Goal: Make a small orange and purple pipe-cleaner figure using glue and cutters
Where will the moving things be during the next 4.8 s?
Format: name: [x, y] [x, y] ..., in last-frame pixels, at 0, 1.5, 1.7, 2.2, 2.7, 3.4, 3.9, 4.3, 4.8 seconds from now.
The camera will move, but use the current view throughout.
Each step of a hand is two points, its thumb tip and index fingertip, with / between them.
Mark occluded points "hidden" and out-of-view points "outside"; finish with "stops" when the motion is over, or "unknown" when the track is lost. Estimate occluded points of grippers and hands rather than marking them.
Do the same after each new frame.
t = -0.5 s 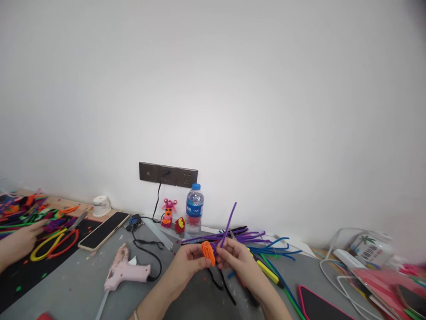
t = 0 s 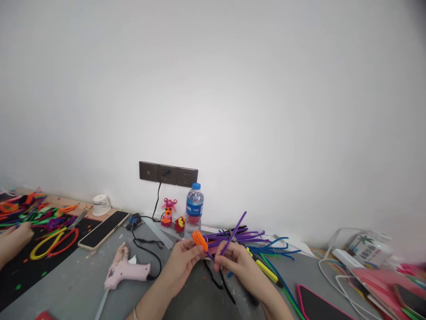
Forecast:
orange folded pipe-cleaner bundle: [200, 240] [210, 259] [215, 270] [221, 290] [208, 248] [211, 257] [218, 275] [213, 257] [211, 255]
purple pipe cleaner with coiled end: [229, 240] [212, 231] [209, 242] [212, 258] [225, 225] [219, 232] [226, 246] [231, 238] [229, 234]
left hand: [205, 245]/[206, 241] [215, 269]/[216, 262] [219, 283]/[220, 274] [224, 304]/[225, 292] [214, 255]/[215, 248] [215, 264]/[216, 257] [218, 280]/[220, 274] [218, 267]/[221, 259] [217, 263]/[218, 257]
right hand: [213, 255]/[216, 260] [216, 249]/[219, 254] [217, 259]/[219, 262] [221, 281]/[226, 283] [216, 240]/[218, 246] [216, 250]/[221, 254] [216, 266]/[221, 271] [216, 246]/[218, 251] [220, 246]/[222, 250]

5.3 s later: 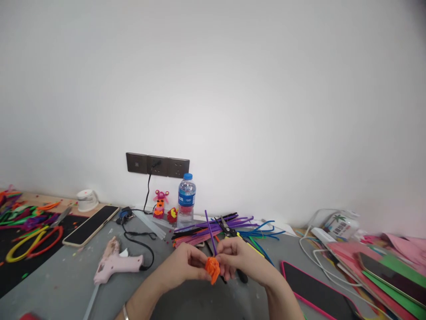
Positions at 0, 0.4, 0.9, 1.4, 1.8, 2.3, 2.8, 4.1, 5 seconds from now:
orange folded pipe-cleaner bundle: [212, 268] [214, 279] [194, 232] [191, 232] [190, 231] [201, 242] [204, 250] [191, 231] [196, 235]
purple pipe cleaner with coiled end: [212, 240] [214, 248] [228, 227] [220, 223] [217, 224] [217, 224] [216, 227] [220, 224] [217, 220]
left hand: [215, 281]/[218, 273] [214, 292]/[217, 284] [200, 239]/[197, 232] [194, 233]/[189, 234] [193, 233]/[189, 234] [205, 252]/[203, 242] [207, 260]/[207, 251] [196, 238]/[197, 234] [200, 241]/[199, 231]
right hand: [213, 258]/[219, 263] [214, 271]/[221, 271] [220, 232]/[228, 243] [212, 227]/[217, 238] [207, 228]/[209, 237] [207, 235]/[212, 245] [208, 242]/[214, 250] [195, 236]/[201, 236] [199, 233]/[203, 236]

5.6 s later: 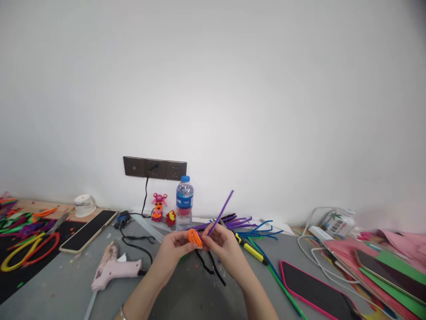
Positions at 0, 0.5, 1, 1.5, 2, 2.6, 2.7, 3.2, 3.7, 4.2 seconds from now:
orange folded pipe-cleaner bundle: [195, 238] [193, 236] [190, 234] [194, 236] [195, 240] [191, 233] [189, 232] [192, 234] [202, 248] [197, 239]
purple pipe cleaner with coiled end: [217, 220] [223, 226] [206, 218] [206, 216] [214, 216] [204, 215] [205, 217] [206, 217] [199, 220] [205, 212]
left hand: [199, 243]/[199, 238] [198, 240]/[197, 235] [195, 238]/[196, 233] [198, 241]/[198, 236] [201, 246]/[204, 236] [196, 239]/[198, 236] [194, 237]/[197, 235] [196, 239]/[198, 235] [203, 254]/[204, 249] [200, 244]/[202, 236]

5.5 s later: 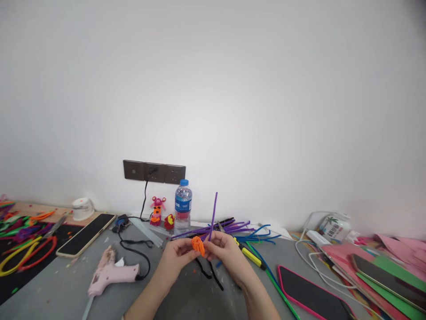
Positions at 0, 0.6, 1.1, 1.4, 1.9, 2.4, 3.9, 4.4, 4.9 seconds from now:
orange folded pipe-cleaner bundle: [198, 245] [200, 253] [206, 266] [197, 246] [196, 248] [197, 251] [197, 246] [197, 249] [194, 253]
purple pipe cleaner with coiled end: [212, 224] [210, 228] [214, 237] [225, 228] [215, 234] [212, 234] [215, 231] [215, 232] [212, 240]
left hand: [201, 251]/[202, 246] [204, 259]/[204, 254] [206, 273]/[209, 269] [201, 252]/[200, 248] [195, 251]/[199, 245] [193, 253]/[201, 248] [201, 252]/[202, 241] [198, 247]/[197, 242] [195, 252]/[194, 241]
right hand: [202, 240]/[205, 246] [205, 248]/[210, 248] [209, 260]/[215, 266] [213, 243]/[220, 253] [207, 251]/[212, 261] [205, 252]/[211, 264] [203, 250]/[211, 253] [203, 250]/[211, 254] [203, 262]/[204, 258]

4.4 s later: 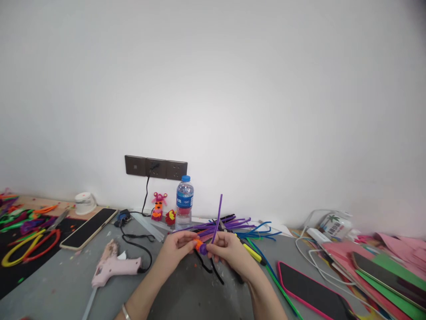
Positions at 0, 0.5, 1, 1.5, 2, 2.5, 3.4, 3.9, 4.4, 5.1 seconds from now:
orange folded pipe-cleaner bundle: [198, 244] [195, 248] [192, 252] [188, 253] [193, 257] [194, 256] [187, 255] [185, 256] [183, 252] [193, 250]
purple pipe cleaner with coiled end: [216, 228] [213, 236] [209, 260] [217, 248] [217, 252] [219, 252] [218, 245] [213, 253] [213, 254] [210, 238]
left hand: [199, 242]/[198, 237] [196, 247]/[195, 236] [192, 253]/[196, 241] [187, 254]/[194, 245] [193, 256]/[199, 252] [193, 257]/[201, 257] [191, 251]/[191, 249] [186, 259]/[189, 254] [187, 253]/[186, 247] [196, 239]/[191, 248]
right hand: [204, 245]/[212, 249] [204, 257]/[205, 253] [206, 260]/[204, 258] [201, 247]/[205, 253] [200, 258]/[206, 271] [202, 260]/[208, 271] [203, 245]/[205, 256] [198, 262]/[203, 271] [201, 260]/[201, 264] [211, 228]/[209, 234]

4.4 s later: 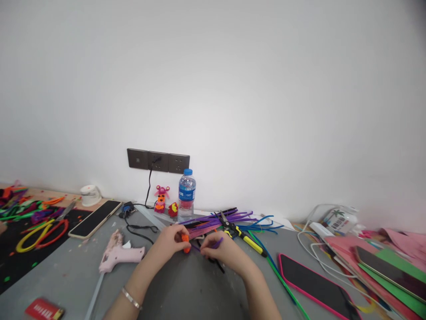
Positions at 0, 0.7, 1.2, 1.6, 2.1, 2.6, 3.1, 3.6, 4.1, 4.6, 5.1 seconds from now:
orange folded pipe-cleaner bundle: [186, 243] [195, 240] [195, 248] [194, 246] [186, 229] [189, 229] [184, 225] [199, 232] [202, 240] [191, 234] [190, 248]
purple pipe cleaner with coiled end: [215, 245] [212, 229] [209, 231] [210, 232] [201, 221] [205, 218] [199, 216] [206, 213] [212, 218] [216, 234] [215, 250]
left hand: [189, 244]/[188, 238] [198, 231]/[193, 239] [201, 234]/[194, 244] [202, 234]/[198, 244] [189, 219]/[188, 229] [191, 221]/[192, 227] [187, 216]/[185, 223] [197, 227]/[195, 229] [202, 235]/[201, 236] [193, 236]/[193, 226] [192, 249]/[196, 243]
right hand: [203, 251]/[203, 254] [213, 220]/[211, 226] [207, 227]/[210, 234] [209, 224]/[209, 232] [212, 218]/[218, 225] [201, 231]/[201, 232] [229, 213]/[235, 224] [214, 218]/[209, 221] [212, 223]/[214, 225] [207, 234]/[207, 236] [203, 253]/[201, 256]

